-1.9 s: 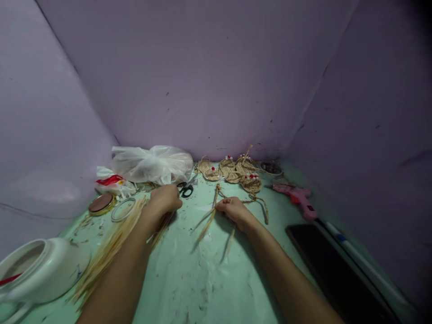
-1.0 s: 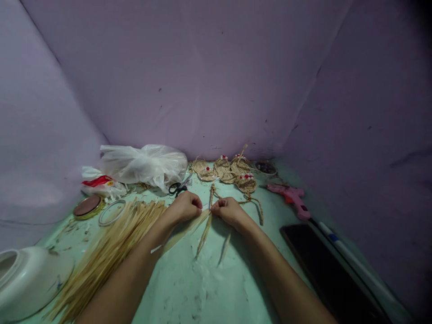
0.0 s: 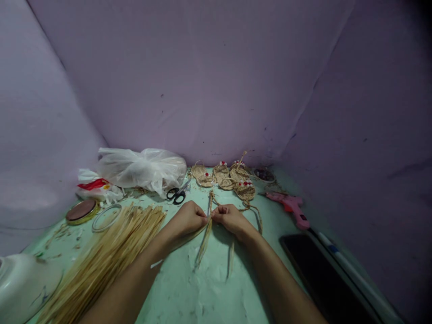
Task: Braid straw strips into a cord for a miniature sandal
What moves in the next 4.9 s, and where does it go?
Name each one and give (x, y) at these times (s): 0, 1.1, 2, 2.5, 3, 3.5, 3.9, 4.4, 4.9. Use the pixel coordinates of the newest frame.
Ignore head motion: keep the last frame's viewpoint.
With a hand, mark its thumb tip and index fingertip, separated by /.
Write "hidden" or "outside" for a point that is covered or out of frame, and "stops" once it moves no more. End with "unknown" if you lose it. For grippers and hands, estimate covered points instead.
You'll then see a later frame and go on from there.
straw strip: (184, 243) (211, 268) (235, 255) hidden hidden hidden hidden hidden hidden
left hand: (204, 222)/(201, 228) (220, 217)/(214, 219) (209, 220)/(211, 223) (207, 222)/(207, 224) (207, 220)/(203, 220) (207, 220)/(205, 222) (198, 221)/(199, 225) (213, 232)/(214, 231) (208, 218)/(208, 226)
right hand: (213, 217)/(213, 220) (213, 218)/(211, 218) (213, 220)/(213, 223) (219, 219)/(219, 222) (207, 230)/(208, 236) (205, 217)/(204, 222) (208, 218)/(207, 224) (208, 220)/(209, 221) (205, 220)/(205, 223)

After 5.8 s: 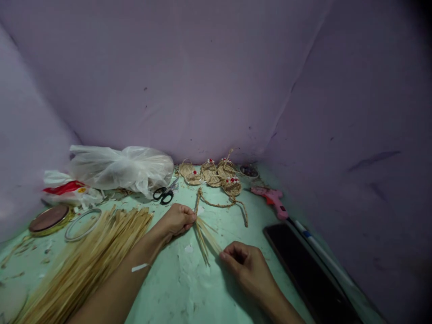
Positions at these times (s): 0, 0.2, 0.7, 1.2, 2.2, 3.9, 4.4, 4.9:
left hand: (199, 219)/(195, 222) (199, 220)/(196, 221) (199, 220)/(197, 222) (198, 219)/(196, 222) (196, 221)/(195, 226) (203, 238)/(205, 238) (201, 221)/(198, 226) (196, 227)/(196, 228)
right hand: (223, 255)/(224, 264) (222, 257)/(223, 267) (222, 262)/(223, 271) (224, 261)/(225, 270) (202, 221)/(202, 228) (200, 220)/(201, 222) (198, 220)/(200, 223) (206, 225)/(205, 230)

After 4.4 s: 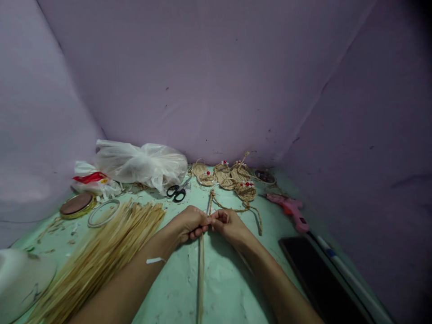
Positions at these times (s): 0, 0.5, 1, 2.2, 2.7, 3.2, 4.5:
right hand: (210, 222)/(212, 225) (218, 227)/(216, 232) (216, 217)/(213, 220) (212, 229)/(211, 229) (212, 228)/(215, 231) (222, 231)/(219, 232) (221, 221)/(218, 220)

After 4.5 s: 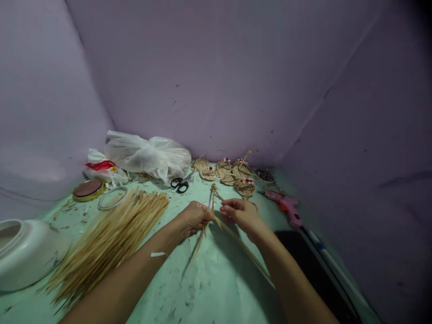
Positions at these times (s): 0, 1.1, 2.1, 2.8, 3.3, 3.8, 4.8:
braided straw cord: (213, 205) (212, 203) (212, 206) (212, 206) (211, 205) (211, 204) (201, 209)
right hand: (221, 210)/(219, 209) (214, 219)/(213, 218) (218, 225)/(214, 228) (215, 214)/(213, 218) (212, 220)/(213, 223) (210, 218)/(212, 220) (194, 204)/(195, 208)

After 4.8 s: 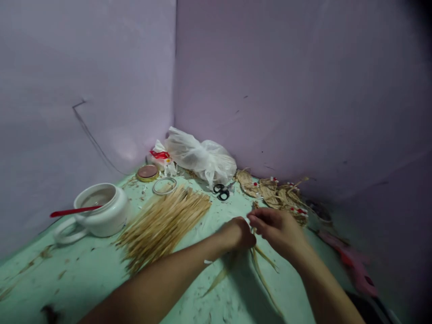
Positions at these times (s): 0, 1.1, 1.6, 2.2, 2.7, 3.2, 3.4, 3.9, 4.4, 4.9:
braided straw cord: (254, 225) (253, 222) (262, 224) stops
thin straw strip: (261, 274) (310, 250) (263, 274) (266, 278) (280, 303) (253, 293) (255, 296) hidden hidden hidden
right hand: (249, 218)/(246, 221) (306, 195)/(309, 201) (265, 244)/(261, 240) (263, 244)/(257, 244) (264, 245)/(261, 244) (260, 237)/(264, 233) (260, 241)/(265, 246) (258, 243)/(262, 244) (262, 248)/(262, 246) (262, 246)/(262, 246)

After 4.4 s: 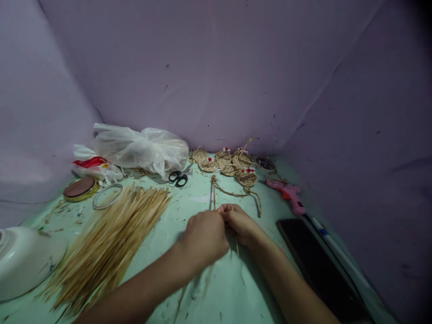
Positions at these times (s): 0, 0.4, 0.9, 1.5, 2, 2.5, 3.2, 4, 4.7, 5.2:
left hand: (225, 228)/(228, 225) (217, 205)/(221, 215) (216, 212)/(219, 220) (219, 214)/(214, 218) (217, 215)/(212, 217) (214, 218)/(213, 222) (214, 218)/(213, 218) (215, 219)/(213, 226) (208, 230)/(202, 232) (210, 236)/(197, 237)
right hand: (218, 219)/(218, 218) (217, 218)/(217, 217) (217, 218)/(217, 217) (216, 218)/(217, 219) (216, 219)/(218, 216) (219, 218)/(219, 218) (213, 230)/(215, 230) (217, 212)/(218, 215) stops

